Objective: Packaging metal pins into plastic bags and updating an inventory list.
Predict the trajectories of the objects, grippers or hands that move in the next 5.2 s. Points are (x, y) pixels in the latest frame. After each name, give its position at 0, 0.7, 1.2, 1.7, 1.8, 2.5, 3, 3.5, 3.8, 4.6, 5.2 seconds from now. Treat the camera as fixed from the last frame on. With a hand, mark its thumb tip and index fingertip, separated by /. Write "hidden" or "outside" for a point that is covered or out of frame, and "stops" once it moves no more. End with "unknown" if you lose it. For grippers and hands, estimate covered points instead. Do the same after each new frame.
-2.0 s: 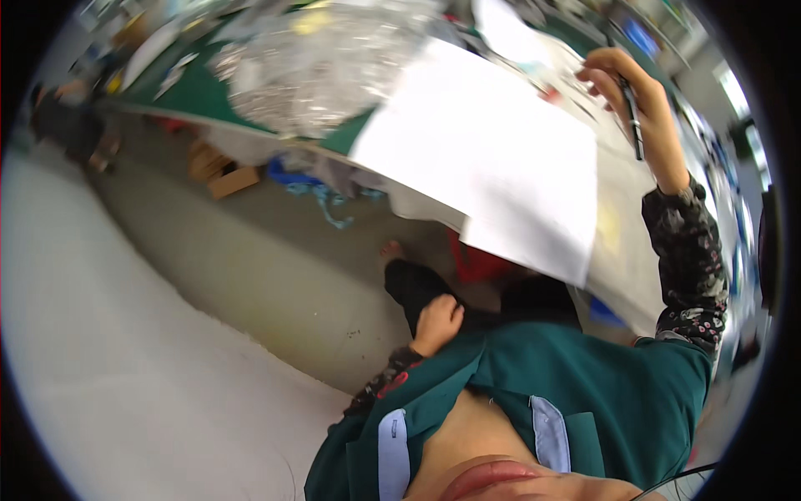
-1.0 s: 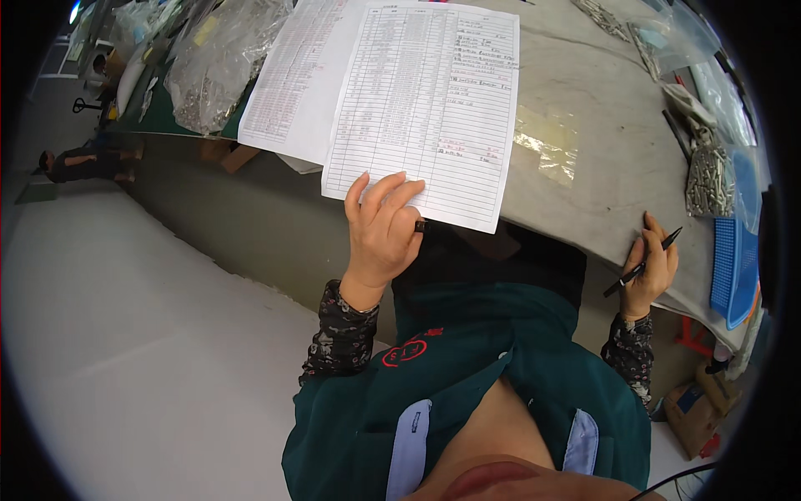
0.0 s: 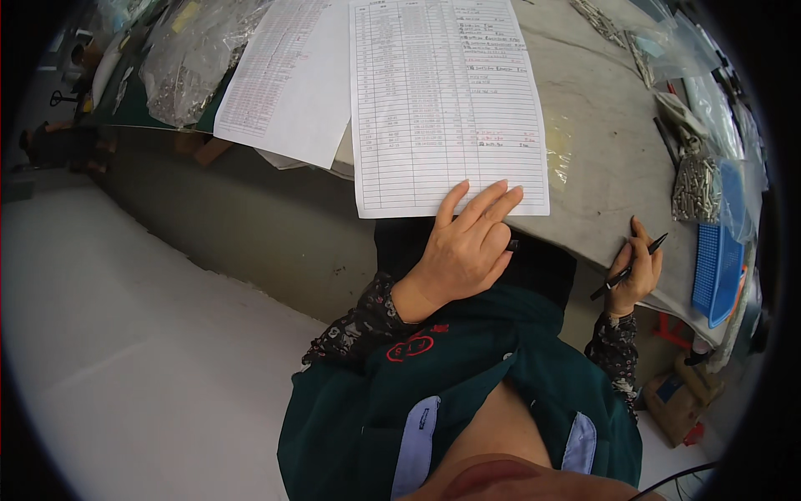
black marker: (630, 266) (629, 264) (628, 263) (627, 265) (627, 265) (628, 268) (628, 270) (628, 270) (628, 270) (656, 284) (623, 298)
inventory sheet with handwritten table: (447, 106) (448, 106) (447, 103) (446, 100) (446, 100) (444, 95) (444, 95) (443, 96) (443, 96) (475, 101) (513, 112)
right hand: (630, 240)/(632, 236) (631, 239)/(631, 235) (631, 238)/(632, 234) (630, 240)/(630, 237) (630, 241)/(630, 238) (631, 243)/(632, 240) (630, 244)/(631, 242) (631, 245)/(632, 243) (631, 244)/(632, 242) (671, 304)/(659, 234) (610, 286)/(600, 271)

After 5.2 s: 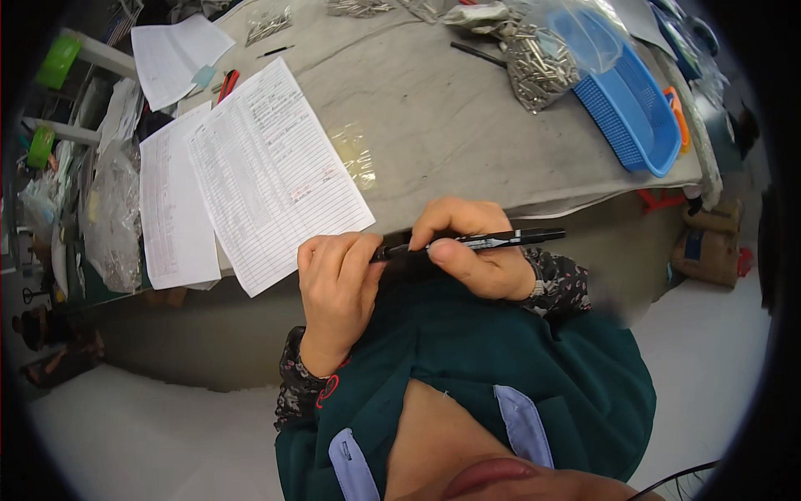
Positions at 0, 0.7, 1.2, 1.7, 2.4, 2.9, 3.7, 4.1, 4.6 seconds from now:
black marker: (482, 242) (471, 249) (426, 74) (428, 79) (428, 79) (428, 79) (428, 79) (428, 79) (395, 37)
inventory sheet with handwritten table: (275, 175) (275, 175) (275, 166) (240, 146) (238, 146) (244, 150) stops
bag of metal pins with blue label: (422, 9) (422, 9) (422, 9) (422, 9) outside outside outside outside outside
clear bag of metal pins: (359, 8) (359, 8) (359, 8) (359, 8) (359, 8) (359, 8) outside outside outside
left hand: (386, 259)/(379, 241) (412, 255)/(403, 237) (332, 255)/(294, 203) (299, 201)/(270, 169) (354, 202)/(325, 164) stops
right hand: (427, 250)/(419, 240) (412, 253)/(386, 234) (433, 73)/(408, 55) outside outside outside outside outside (408, 45)/(386, 25)

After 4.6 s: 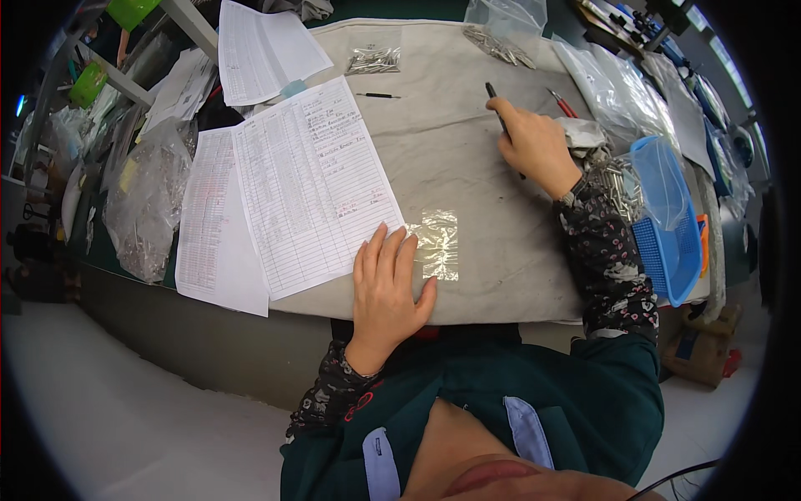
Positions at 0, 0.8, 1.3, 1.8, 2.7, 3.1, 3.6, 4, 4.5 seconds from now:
black marker: (504, 128) hidden hidden (501, 96) stops
small clear bag of metal pins: (374, 54) (374, 54) (379, 49) (275, 47) (127, 148) (146, 154) hidden hidden hidden
right hand: (508, 134)/(493, 106) (431, 69)/(432, 59) (397, 22)/(400, 26) outside (114, 129)/(121, 128) (145, 130)/(151, 125) (76, 168)/(86, 169) (459, 207)/(458, 197) (570, 185)/(569, 177)

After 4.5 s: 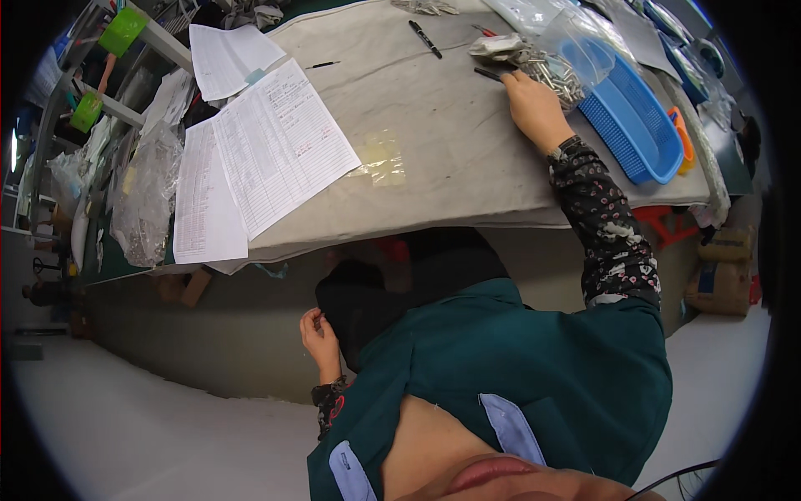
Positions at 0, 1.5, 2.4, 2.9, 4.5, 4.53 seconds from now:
inventory sheet with handwritten table: (283, 147) (283, 147) (283, 147) (277, 143) (368, 138) (368, 138)
dark gray ballpoint pen: (493, 76) (444, 96) (446, 94) (489, 75) (489, 98) (485, 96)
left hand: (321, 319)/(318, 312) (305, 240)/(304, 226) (278, 230)/(272, 198) (285, 215)/(287, 186) (277, 261)/(239, 244) (279, 262)/(241, 245)
right hand: (508, 93)/(506, 88) (499, 65)/(500, 68) (470, 89)/(464, 76) (452, 76)/(448, 72) (459, 81)/(453, 83) (459, 81)/(453, 84)

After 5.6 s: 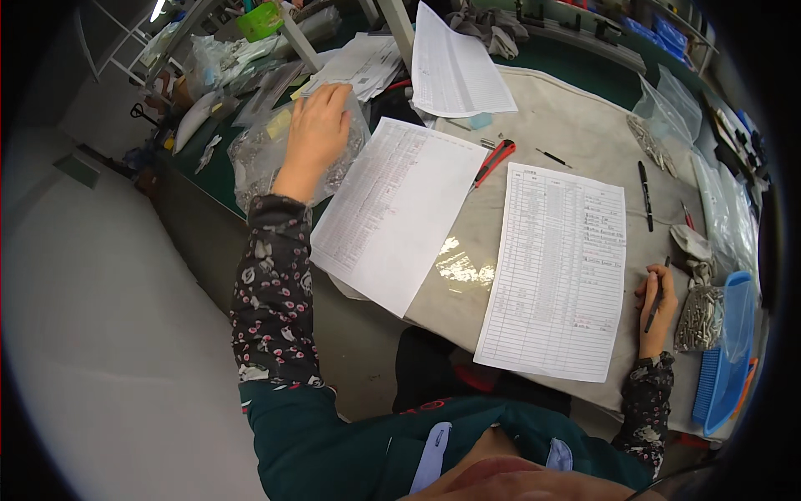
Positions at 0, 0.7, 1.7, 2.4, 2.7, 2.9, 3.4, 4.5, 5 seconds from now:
dark gray ballpoint pen: (657, 297) (661, 310) (660, 313) (649, 294) (642, 283) (641, 278) (660, 279) (631, 392) (650, 400)
blue clipboard with documents: (359, 65) (356, 67) (349, 65) (293, 20) (277, 120) (346, 235) (557, 336) (556, 337) (543, 347)
left hand: (346, 114)/(348, 88) (357, 108)/(359, 89) (351, 82)/(347, 79) (259, 69)/(253, 71) (204, 205)/(202, 189) (244, 346)/(249, 321) (576, 399)/(590, 384) (447, 317)/(470, 290) (483, 295)/(481, 241)
right hand: (652, 273)/(648, 268) (657, 288)/(654, 287) (658, 290)/(653, 289) (644, 274)/(642, 274) (637, 265)/(636, 261) (638, 263)/(637, 258) (656, 258)/(655, 253) (615, 381)/(621, 375) (654, 352)/(658, 348)

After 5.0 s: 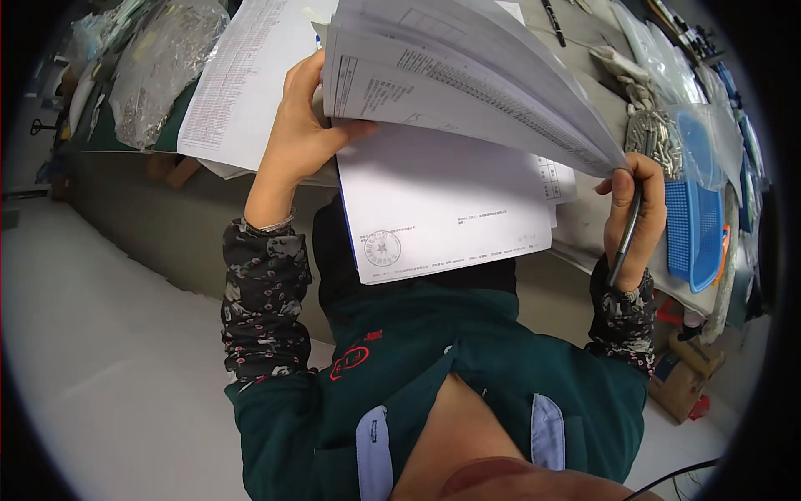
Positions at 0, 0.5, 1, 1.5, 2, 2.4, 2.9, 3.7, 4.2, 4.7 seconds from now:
dark gray ballpoint pen: (625, 234) (648, 215) (567, 230) (604, 220) (615, 192) (559, 237) (574, 238) (555, 235) (587, 237) (660, 176)
blue clipboard with documents: (444, 169) (436, 166) (429, 152) (430, 147) (438, 152) (431, 149) (427, 154) (431, 149) stops
left hand: (357, 132)/(341, 72) (345, 121)/(331, 68) (317, 32)/(310, 25) (313, 40)/(327, 29) (326, 44)/(328, 35) (317, 42)/(305, 11) (320, 44)/(326, 24) (324, 36)/(327, 36) (330, 41)/(333, 24) (341, 44)/(352, 47)
right hand: (611, 166)/(614, 162) (620, 148)/(617, 137) (544, 248)/(564, 217) (566, 221)/(588, 209) (576, 199)/(596, 133) (551, 253)/(535, 211) (557, 237)/(555, 219) (543, 249)/(543, 212) (558, 243)/(568, 228) (638, 127)/(631, 125)

